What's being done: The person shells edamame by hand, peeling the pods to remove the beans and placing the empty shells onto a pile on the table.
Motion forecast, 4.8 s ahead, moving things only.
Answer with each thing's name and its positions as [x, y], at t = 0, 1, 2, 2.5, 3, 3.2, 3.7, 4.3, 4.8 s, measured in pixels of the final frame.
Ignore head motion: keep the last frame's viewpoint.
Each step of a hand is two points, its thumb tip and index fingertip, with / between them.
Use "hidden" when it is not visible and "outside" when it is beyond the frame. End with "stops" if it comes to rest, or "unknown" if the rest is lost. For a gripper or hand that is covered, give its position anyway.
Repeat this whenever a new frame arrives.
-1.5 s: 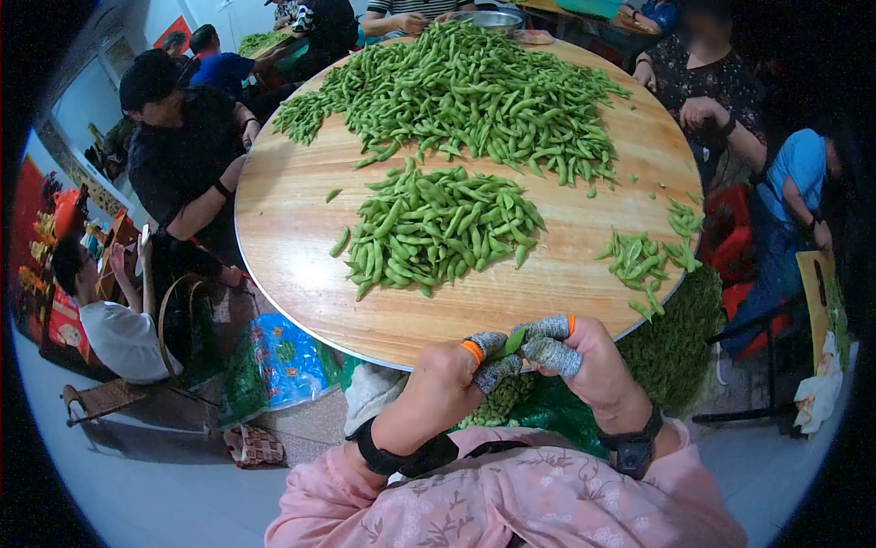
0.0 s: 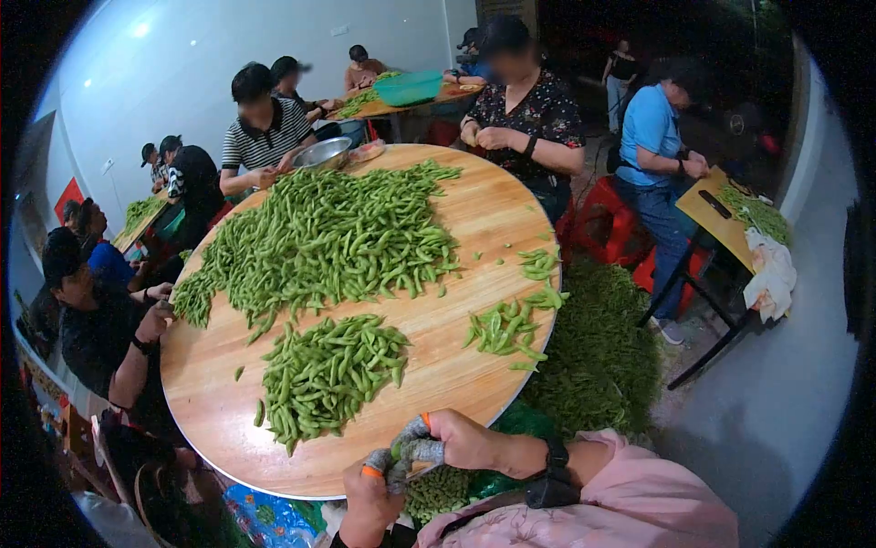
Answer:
green edamame pod: [398, 447] [395, 454] [514, 359] hidden hidden hidden hidden hidden hidden
green edamame pod: hidden hidden [379, 427] [388, 429] [385, 446] [393, 448] stops
left hand: [402, 468]/[398, 460] [391, 462]/[399, 465] [378, 457]/[373, 437] [382, 449]/[380, 441] [399, 460]/[401, 454] [396, 469]/[396, 456] [396, 476]/[400, 464] [398, 468]/[393, 460] [396, 462]/[392, 447]
right hand: [406, 455]/[397, 453] [404, 457]/[393, 455] [494, 402]/[486, 392] [424, 438]/[413, 421] [416, 438]/[406, 430] [415, 448]/[406, 443] [413, 452]/[404, 452] [410, 449]/[404, 449] [413, 456]/[404, 451]

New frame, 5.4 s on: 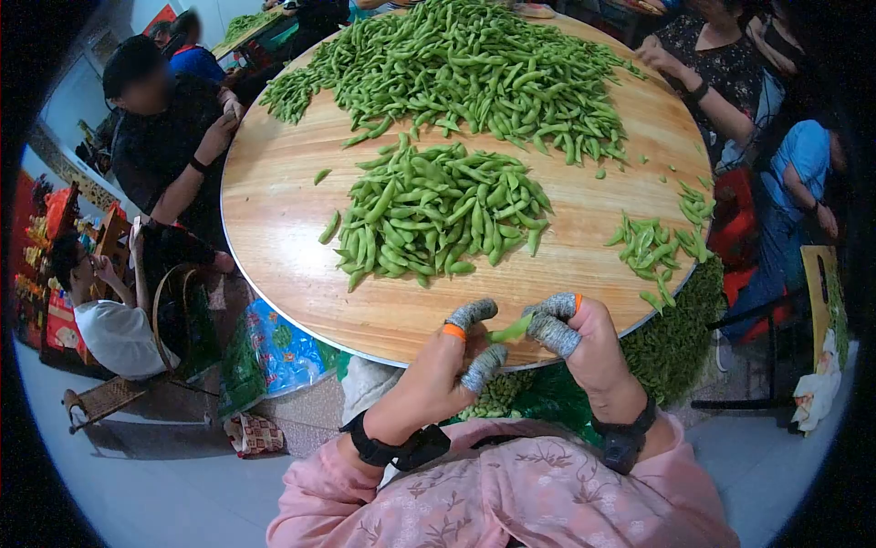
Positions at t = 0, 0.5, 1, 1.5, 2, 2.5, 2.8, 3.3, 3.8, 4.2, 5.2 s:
green edamame pod: [511, 330] [516, 330] [513, 337] [522, 349] [537, 346] [664, 287] [658, 298] stops
green edamame pod: [461, 269] [461, 269] [461, 269] [461, 269] [461, 269] [479, 279] [518, 332] [514, 344] [513, 339] [511, 339] [512, 303]
left hand: [492, 359]/[492, 325] [489, 362]/[496, 344] [493, 351]/[498, 361] [507, 368]/[507, 361] [509, 354]/[513, 339] [472, 289]/[461, 287] [508, 334]/[508, 343] [508, 351]/[507, 358] [496, 367]/[500, 341] [502, 339]/[503, 350] [510, 331]/[512, 338]
right hand: [535, 325]/[530, 320] [522, 341]/[513, 340] [517, 358]/[509, 349] [532, 362]/[521, 351] [551, 357]/[541, 344] [656, 316]/[656, 305] [541, 341]/[527, 326] [528, 344]/[515, 340] [525, 337]/[516, 333] [525, 348]/[520, 341] [555, 311]/[546, 301]

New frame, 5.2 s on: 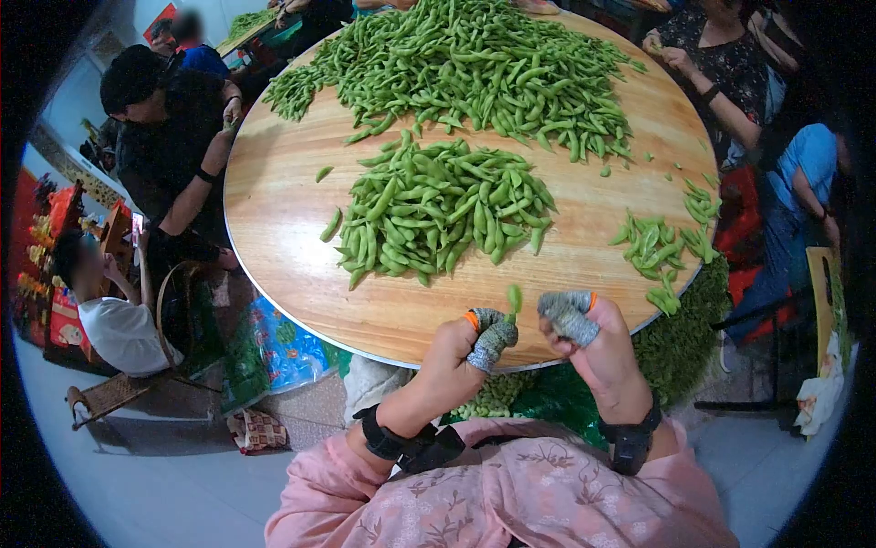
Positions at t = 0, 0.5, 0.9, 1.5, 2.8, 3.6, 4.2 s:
green edamame pod: [513, 303] [527, 341] [520, 344] [517, 344] [506, 345] [497, 346] [662, 298]
left hand: [510, 332]/[513, 338] [518, 354]/[523, 360] [511, 361]/[511, 371] [505, 378]/[511, 346] [499, 349]/[502, 354] [492, 353]/[504, 350] [402, 279]/[406, 262]
right hand: [557, 311]/[548, 301] [544, 344]/[533, 338] [530, 349]/[526, 346] [527, 346]/[525, 341] [521, 345]/[506, 334] [513, 365]/[506, 354] [678, 322]/[679, 305]

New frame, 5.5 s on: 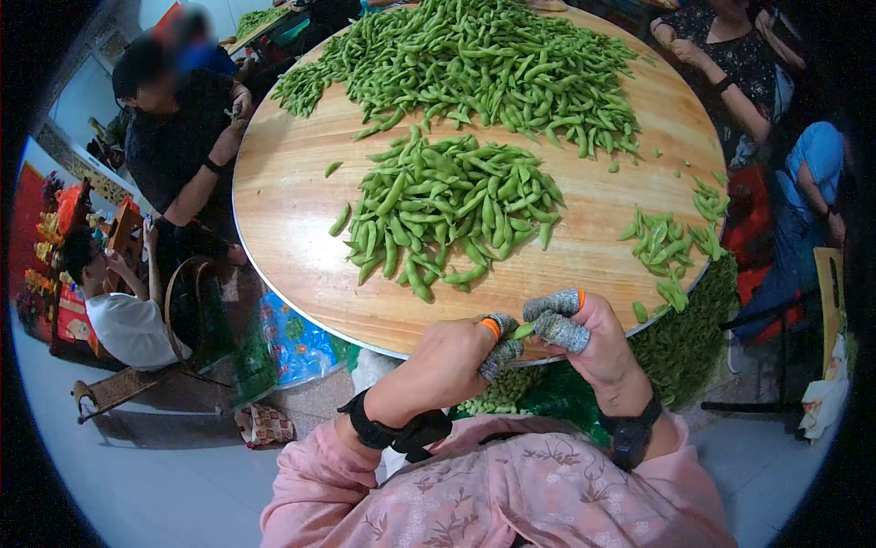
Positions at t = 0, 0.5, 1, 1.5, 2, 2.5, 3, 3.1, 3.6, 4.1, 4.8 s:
pile of empty edamame shells: [664, 244] [664, 244] [664, 244] [664, 244] [664, 244] [664, 244] [664, 244] [664, 244] [664, 244] [664, 244] [722, 227]
green edamame pod: [521, 330] [528, 324] [518, 325] [518, 349] [509, 348] [669, 289] hidden hidden hidden hidden hidden
green edamame pod: [465, 275] [465, 275] [465, 275] [465, 275] [465, 275] [481, 288] [533, 328] [534, 326] [517, 302] [518, 312] [502, 307]
left hand: [498, 355]/[504, 333] [485, 369]/[501, 335] [507, 344]/[507, 345] [510, 349]/[508, 365] [510, 364]/[519, 361] [473, 286]/[458, 268] [524, 327]/[535, 308] [521, 324]/[530, 311] [511, 322]/[514, 336] [518, 340]/[509, 338] [500, 328]/[498, 333]
right hand: [543, 323]/[531, 312] [544, 333]/[534, 330] [532, 333]/[527, 331] [535, 346]/[527, 341] [531, 359]/[521, 352] [681, 296]/[684, 278] [527, 351]/[515, 325] [537, 340]/[528, 318] [709, 261]/[714, 247] [700, 266]/[702, 252] [694, 209]/[692, 200]

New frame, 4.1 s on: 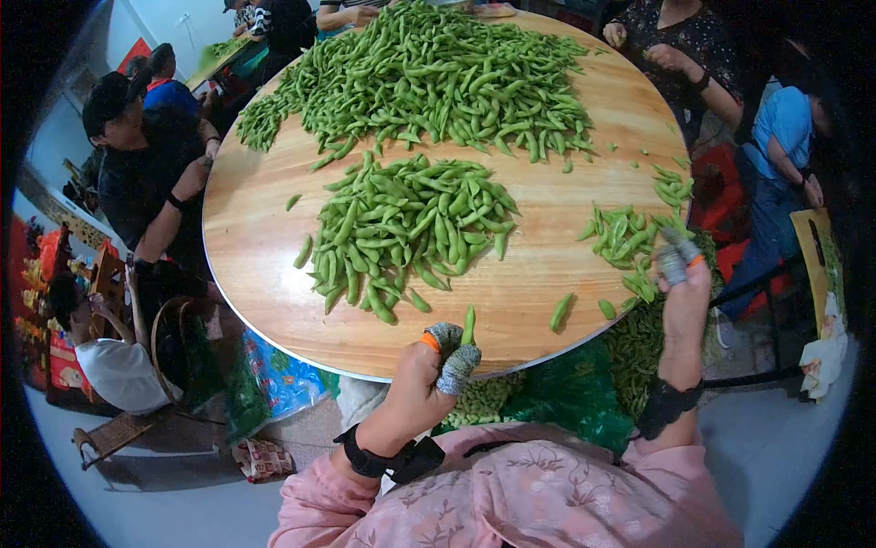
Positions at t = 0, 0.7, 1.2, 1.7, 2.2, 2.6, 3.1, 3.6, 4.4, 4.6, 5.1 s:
pile of empty edamame shells: [626, 240] [688, 210] hidden hidden hidden hidden hidden hidden hidden hidden hidden
green edamame pod: [468, 327] [455, 324] [471, 344] [481, 355] [484, 363] [463, 357] [476, 346] [483, 349] [475, 345] stops
left hand: [476, 353]/[468, 352] [459, 343]/[459, 348] [470, 364]/[470, 361] [461, 393]/[461, 365] [448, 394]/[461, 367] [453, 385]/[453, 366] [467, 377]/[460, 359] [463, 383]/[464, 359] [476, 365]/[474, 367] [456, 361]/[466, 373] [460, 363]/[466, 359]
right hand: [663, 254]/[664, 240] [655, 197]/[652, 187] [602, 297]/[595, 277] [502, 361]/[486, 357] [506, 360]/[492, 359] [506, 359]/[498, 356] [500, 359]/[487, 359] [497, 355]/[489, 361] [491, 356]/[484, 354] [495, 360]/[483, 348] [486, 369]/[479, 360]

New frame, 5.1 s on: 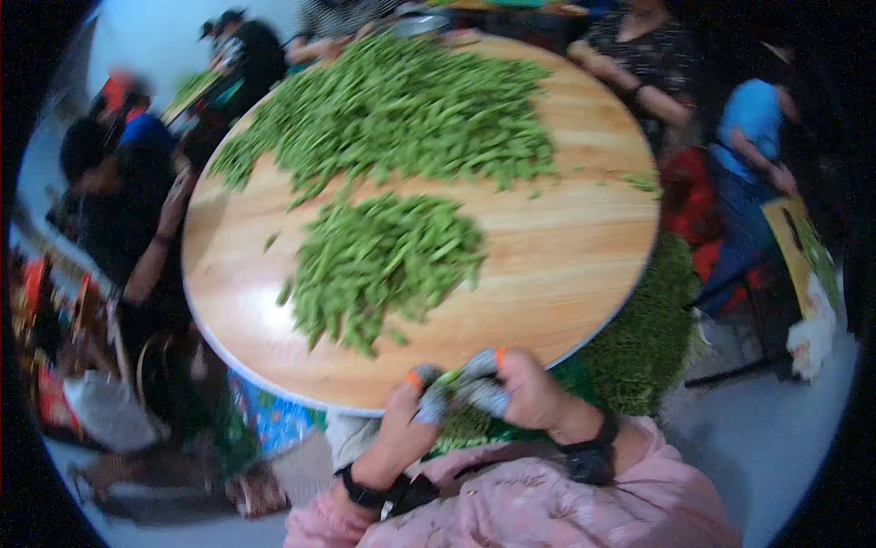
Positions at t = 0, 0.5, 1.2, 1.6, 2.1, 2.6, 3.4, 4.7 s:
green edamame pod: [450, 377] [454, 392] [444, 377] [454, 384] [459, 391] [452, 387] [601, 302] hidden
left hand: [440, 391]/[445, 387] [430, 390]/[438, 371] [441, 391]/[440, 375] [447, 409]/[441, 380] [452, 416]/[449, 387] [447, 388]/[454, 390] [382, 381]/[384, 374] [428, 377]/[434, 381]
right hand: [464, 395]/[457, 387] [477, 389]/[477, 381] [463, 388]/[455, 381] [465, 386]/[453, 378] [468, 391]/[459, 385] [463, 391]/[454, 385] [632, 294]/[633, 268] [450, 374]/[445, 370]

